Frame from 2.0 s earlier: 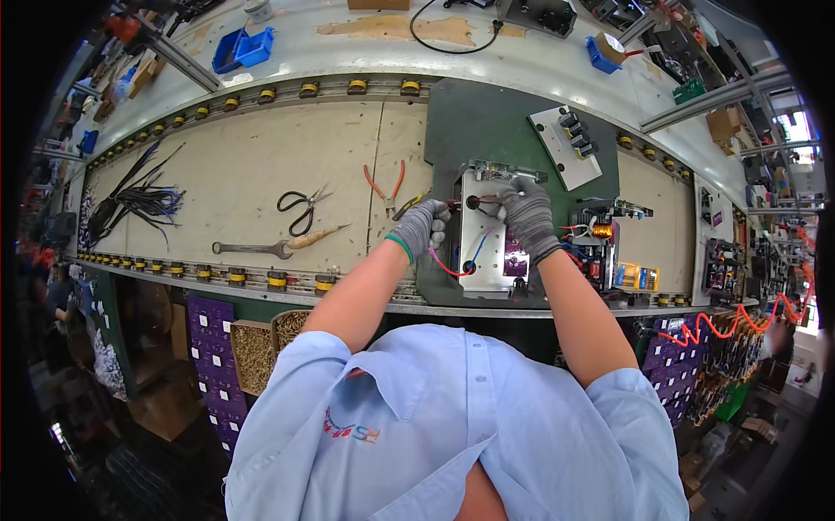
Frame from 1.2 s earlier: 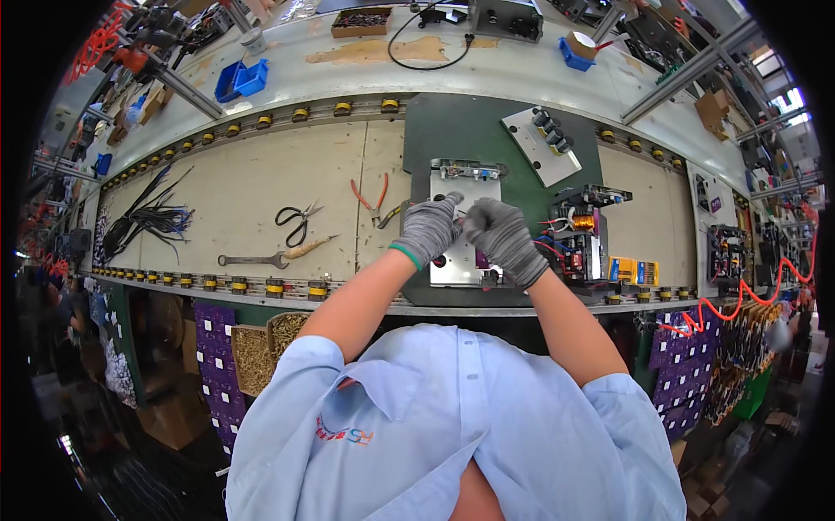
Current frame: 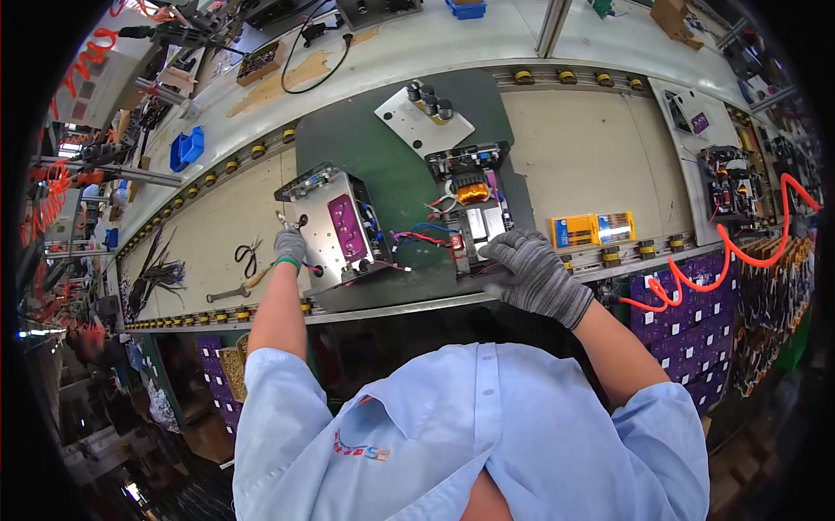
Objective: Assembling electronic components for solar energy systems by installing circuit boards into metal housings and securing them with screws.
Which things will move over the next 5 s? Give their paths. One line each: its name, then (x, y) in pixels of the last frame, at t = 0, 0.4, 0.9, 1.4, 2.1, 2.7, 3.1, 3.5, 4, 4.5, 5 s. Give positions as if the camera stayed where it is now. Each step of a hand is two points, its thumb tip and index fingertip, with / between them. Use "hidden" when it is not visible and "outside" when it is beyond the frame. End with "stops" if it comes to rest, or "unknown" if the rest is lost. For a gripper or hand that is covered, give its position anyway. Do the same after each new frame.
metal plate with purple capacitor board: (424, 120) (424, 120) (424, 120) (426, 124) (369, 64) (455, 164) (477, 173) (472, 184) (469, 190) (469, 174) (479, 206)
black chassis with copper coil and wires: (474, 212) (475, 212) (474, 212) (475, 209) (481, 212) (500, 266) stops
left hand: (291, 219)/(293, 235) (288, 232)/(296, 243) (268, 147)/(257, 149) (410, 143)/(412, 144) (360, 73)/(350, 65) (423, 146)/(427, 152) (444, 153)/(442, 156) (446, 168)/(433, 158) (436, 173)/(433, 174) (456, 173)/(443, 183) (458, 220)/(453, 217)
right hand: (488, 288)/(482, 257) (496, 287)/(495, 253) (497, 258)/(498, 246) (504, 268)/(503, 263) (498, 237)/(494, 234) (522, 221)/(514, 214) (532, 225)/(508, 217) (528, 226)/(506, 227) (533, 223)/(502, 207) (515, 224)/(512, 205) (558, 276)/(561, 279)

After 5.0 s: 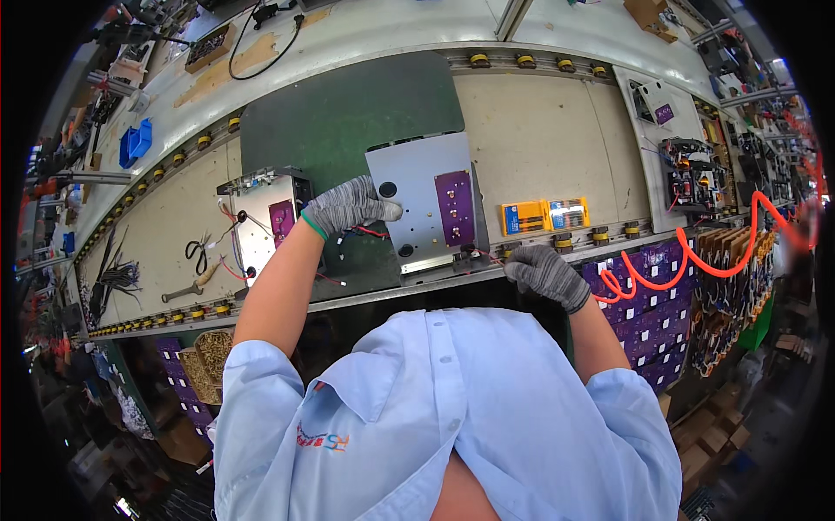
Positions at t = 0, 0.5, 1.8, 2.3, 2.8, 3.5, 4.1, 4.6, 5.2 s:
metal plate with purple capacitor board: (424, 199) (436, 206) (435, 216) (430, 214) (428, 207) (421, 214) stops
black chassis with copper coil and wires: (437, 264) (437, 264) (437, 264) (437, 264) (428, 212) stops
left hand: (402, 215)/(398, 210) (418, 220)/(412, 215) (439, 138)/(425, 138) (430, 149)/(416, 131) (408, 251)/(398, 270) (375, 243)/(379, 247) (392, 233)/(398, 228) (393, 211)/(403, 208) (390, 267)/(398, 260)
right hand: (507, 268)/(510, 270) (480, 160)/(476, 146) (438, 165)/(450, 157) (445, 169)/(458, 164) (426, 284)/(434, 270) (431, 267)/(432, 256) (403, 225)/(398, 212) (397, 223)/(400, 205) (387, 208)/(383, 199)

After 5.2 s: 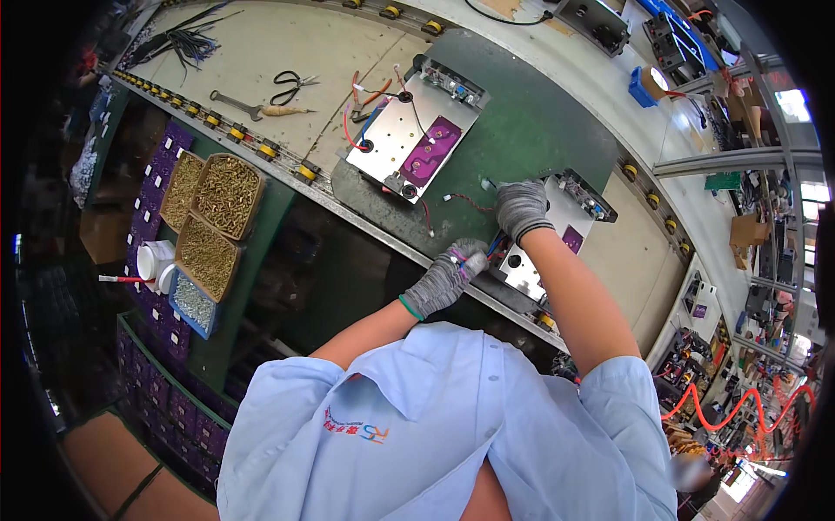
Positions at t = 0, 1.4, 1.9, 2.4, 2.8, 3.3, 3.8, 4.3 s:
left hand: (482, 256)/(484, 255) (477, 228)/(488, 257) (502, 255)/(502, 255) (508, 264)/(504, 258) (500, 251)/(500, 245) (493, 257)/(493, 255) (499, 265)/(503, 262) (499, 265)/(504, 264)
right hand: (507, 210)/(506, 200) (507, 180)/(510, 173) (492, 259)/(506, 230) (512, 244)/(512, 247) (509, 246)/(515, 251) (521, 277)/(537, 264) (517, 287)/(535, 258) (517, 285)/(534, 259)

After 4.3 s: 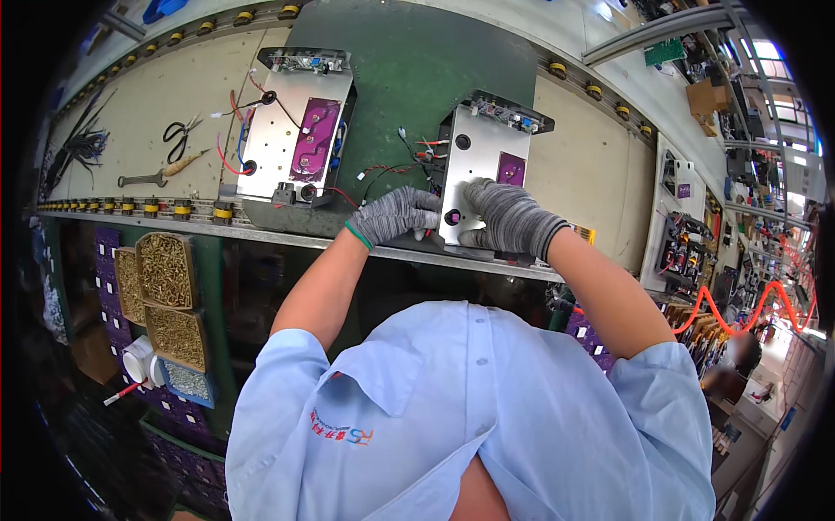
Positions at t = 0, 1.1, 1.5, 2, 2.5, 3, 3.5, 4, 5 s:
left hand: (440, 224)/(448, 219) (446, 213)/(420, 205) (444, 187)/(432, 192) (397, 125)/(402, 144) (405, 106)/(414, 112) (434, 145)/(436, 155) (461, 140)/(466, 142) (457, 145)/(460, 150) (459, 155)/(449, 142)
right hand: (468, 238)/(478, 202) (500, 217)/(500, 223) (467, 235)/(475, 222) (458, 252)/(467, 247) (460, 256)/(466, 246) (476, 192)/(489, 183) (464, 197)/(485, 182) (458, 193)/(486, 186) (458, 187)/(477, 175)

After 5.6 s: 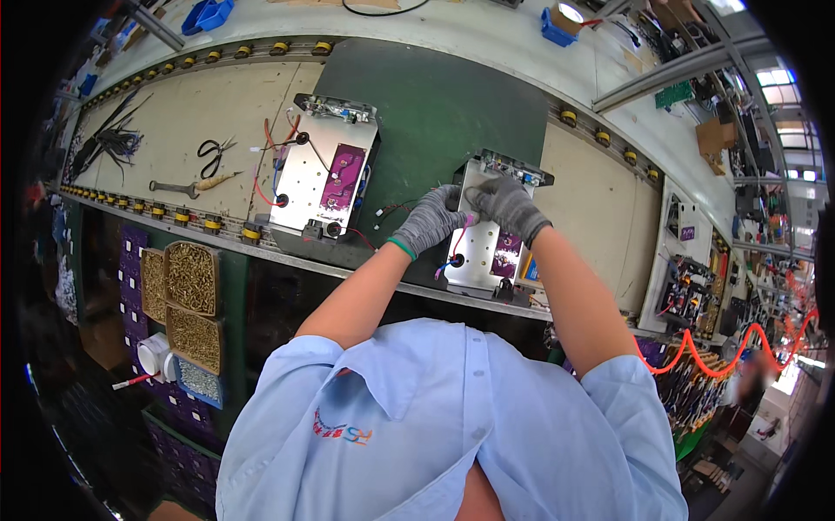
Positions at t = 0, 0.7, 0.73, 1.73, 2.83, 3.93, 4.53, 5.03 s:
left hand: (479, 219)/(465, 197) (406, 194)/(414, 203) (406, 193)/(414, 200) (456, 189)/(456, 188) (463, 201)/(464, 195) (445, 200)/(438, 209) (436, 184)/(435, 186) (472, 205)/(468, 178)
right hand: (467, 190)/(477, 202) (502, 200)/(495, 203) (500, 198)/(493, 202) (470, 189)/(483, 184) (472, 229)/(473, 218) (465, 195)/(481, 199) (510, 206)/(521, 211) (459, 188)/(468, 184)

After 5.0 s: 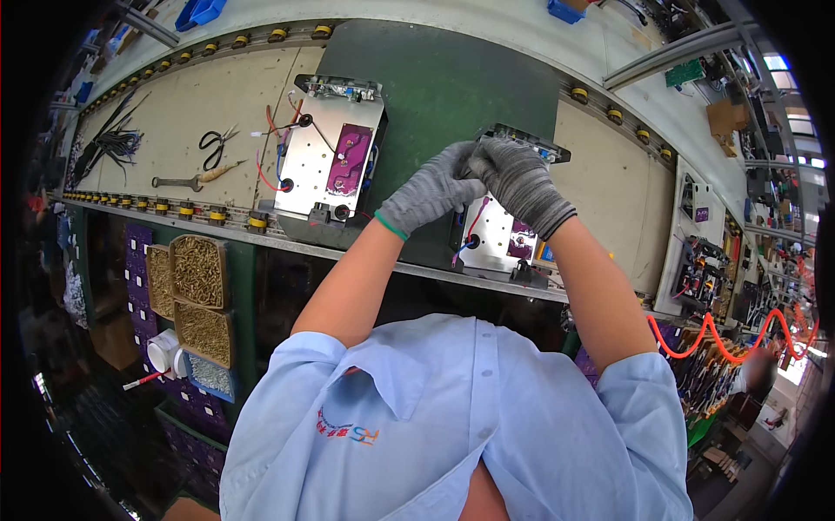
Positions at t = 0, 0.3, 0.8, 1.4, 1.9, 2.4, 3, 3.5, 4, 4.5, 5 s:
left hand: (487, 183)/(481, 155) (472, 161)/(473, 166) (469, 163)/(470, 177) (469, 157)/(465, 167) (487, 155)/(469, 172) (491, 171)/(472, 174) (478, 167)/(470, 158) (482, 164)/(476, 158) (488, 167)/(483, 158) (474, 177)/(472, 153) (489, 234)/(492, 198)
right hand: (472, 165)/(482, 161) (487, 178)/(496, 165) (492, 208)/(496, 198) (487, 207)/(490, 196) (486, 203)/(489, 195) (485, 216)/(488, 194) (495, 215)/(494, 191) (491, 195)/(487, 179) (492, 197)/(490, 184) (499, 179)/(501, 174) (504, 208)/(506, 199)

